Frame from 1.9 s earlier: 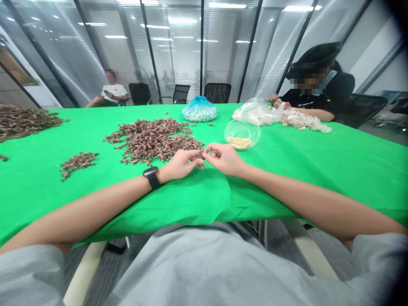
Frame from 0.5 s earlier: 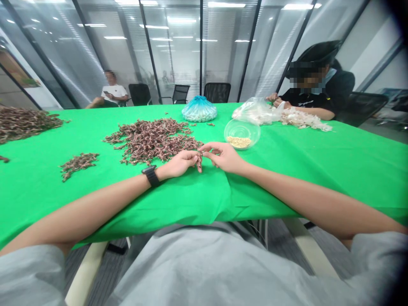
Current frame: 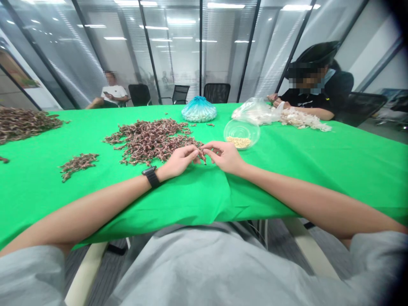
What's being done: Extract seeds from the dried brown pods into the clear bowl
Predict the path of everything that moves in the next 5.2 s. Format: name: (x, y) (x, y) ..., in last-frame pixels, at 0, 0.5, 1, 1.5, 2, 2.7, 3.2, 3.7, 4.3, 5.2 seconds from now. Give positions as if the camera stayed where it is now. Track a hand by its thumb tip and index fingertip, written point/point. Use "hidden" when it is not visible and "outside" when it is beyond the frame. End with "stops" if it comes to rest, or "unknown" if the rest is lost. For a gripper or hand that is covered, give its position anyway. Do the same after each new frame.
left hand: (201, 153)/(202, 157) (201, 155)/(200, 157) (199, 158)/(200, 159) (199, 159)/(200, 159) (202, 156)/(199, 161) (203, 156)/(200, 162) (203, 158)/(201, 162) (199, 160)/(200, 160) (206, 163)/(204, 158) (205, 161)/(201, 159)
right hand: (204, 152)/(201, 150) (203, 152)/(201, 151) (203, 154)/(200, 153) (202, 154)/(200, 153) (202, 154)/(200, 153) (203, 156)/(200, 155) (203, 156)/(199, 156) (202, 155)/(199, 154) (202, 153)/(201, 153) (229, 166)/(228, 164)

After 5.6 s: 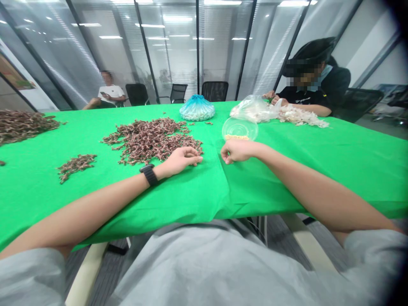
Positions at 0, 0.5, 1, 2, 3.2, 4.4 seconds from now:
dried brown pod: (192, 155) (191, 155) (192, 155) (191, 154) (194, 154) (203, 154)
right hand: (228, 163)/(227, 164) (229, 162)/(228, 161) (230, 163)/(229, 164) (231, 161)/(230, 162) (212, 161)/(211, 153) (209, 156)/(209, 158)

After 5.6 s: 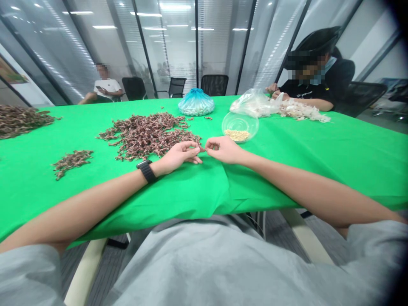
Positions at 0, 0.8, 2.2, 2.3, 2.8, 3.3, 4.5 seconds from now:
left hand: (202, 151)/(200, 151) (203, 152)/(204, 153) (203, 155)/(203, 157) (204, 156)/(203, 158) (204, 156)/(205, 157) (203, 158)/(202, 159) (202, 154)/(202, 154)
right hand: (209, 152)/(207, 153) (205, 148)/(205, 150) (204, 150)/(205, 153) (204, 150)/(205, 154) (205, 152)/(206, 156) (204, 153)/(205, 156) (201, 148)/(202, 148)

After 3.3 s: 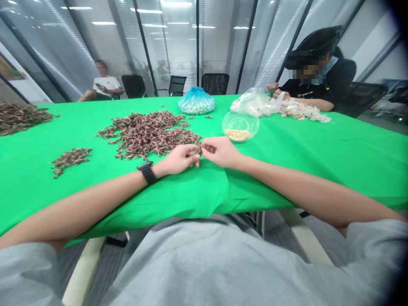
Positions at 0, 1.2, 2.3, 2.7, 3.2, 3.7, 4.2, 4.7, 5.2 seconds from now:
left hand: (203, 157)/(202, 158) (202, 153)/(202, 153) (204, 153)/(202, 153) (203, 153)/(202, 150) (204, 152)/(202, 150) (204, 150)/(202, 149) (205, 151)/(202, 150) stops
right hand: (204, 151)/(205, 155) (201, 147)/(202, 147) (201, 146)/(201, 148) (201, 145)/(202, 147) (198, 144)/(202, 147) (202, 145)/(202, 144) (203, 146)/(202, 147) (198, 147)/(202, 150) (205, 148)/(201, 148)

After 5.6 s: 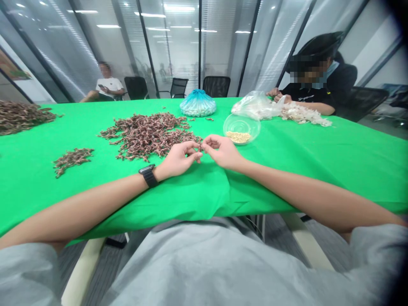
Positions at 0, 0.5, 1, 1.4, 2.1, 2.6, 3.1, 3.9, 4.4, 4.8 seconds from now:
left hand: (205, 155)/(202, 151) (202, 156)/(202, 150) (205, 153)/(204, 151) (206, 154)/(205, 153) (206, 154)/(205, 151) (202, 153)/(204, 151) (200, 154)/(203, 150) (201, 153)/(201, 158) stops
right hand: (200, 146)/(203, 149) (200, 145)/(205, 151) (205, 149)/(202, 149) (205, 151)/(206, 155) (205, 149)/(208, 153) (206, 148)/(215, 155) (206, 148)/(208, 155) (206, 149)/(202, 146) (205, 154)/(202, 155) (205, 156)/(203, 159)

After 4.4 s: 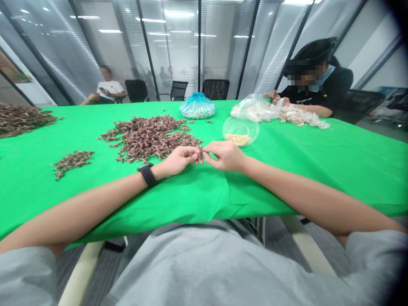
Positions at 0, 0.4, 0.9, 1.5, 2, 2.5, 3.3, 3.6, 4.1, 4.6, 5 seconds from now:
left hand: (203, 157)/(201, 162) (203, 158)/(200, 162) (202, 154)/(198, 159) (202, 157)/(199, 156) (202, 153)/(198, 155) (200, 160)/(198, 157) (201, 155)/(203, 154) (200, 151)/(200, 151) (203, 153)/(198, 158) (202, 156)/(199, 160) (200, 158)/(198, 161)
right hand: (205, 157)/(201, 157) (204, 159)/(203, 162) (203, 153)/(205, 158) (203, 155)/(210, 164) (203, 148)/(205, 159) (202, 148)/(198, 146) (202, 150)/(197, 146) (205, 149)/(198, 149) (203, 152)/(197, 154) (202, 154)/(196, 157) (201, 156)/(196, 158)

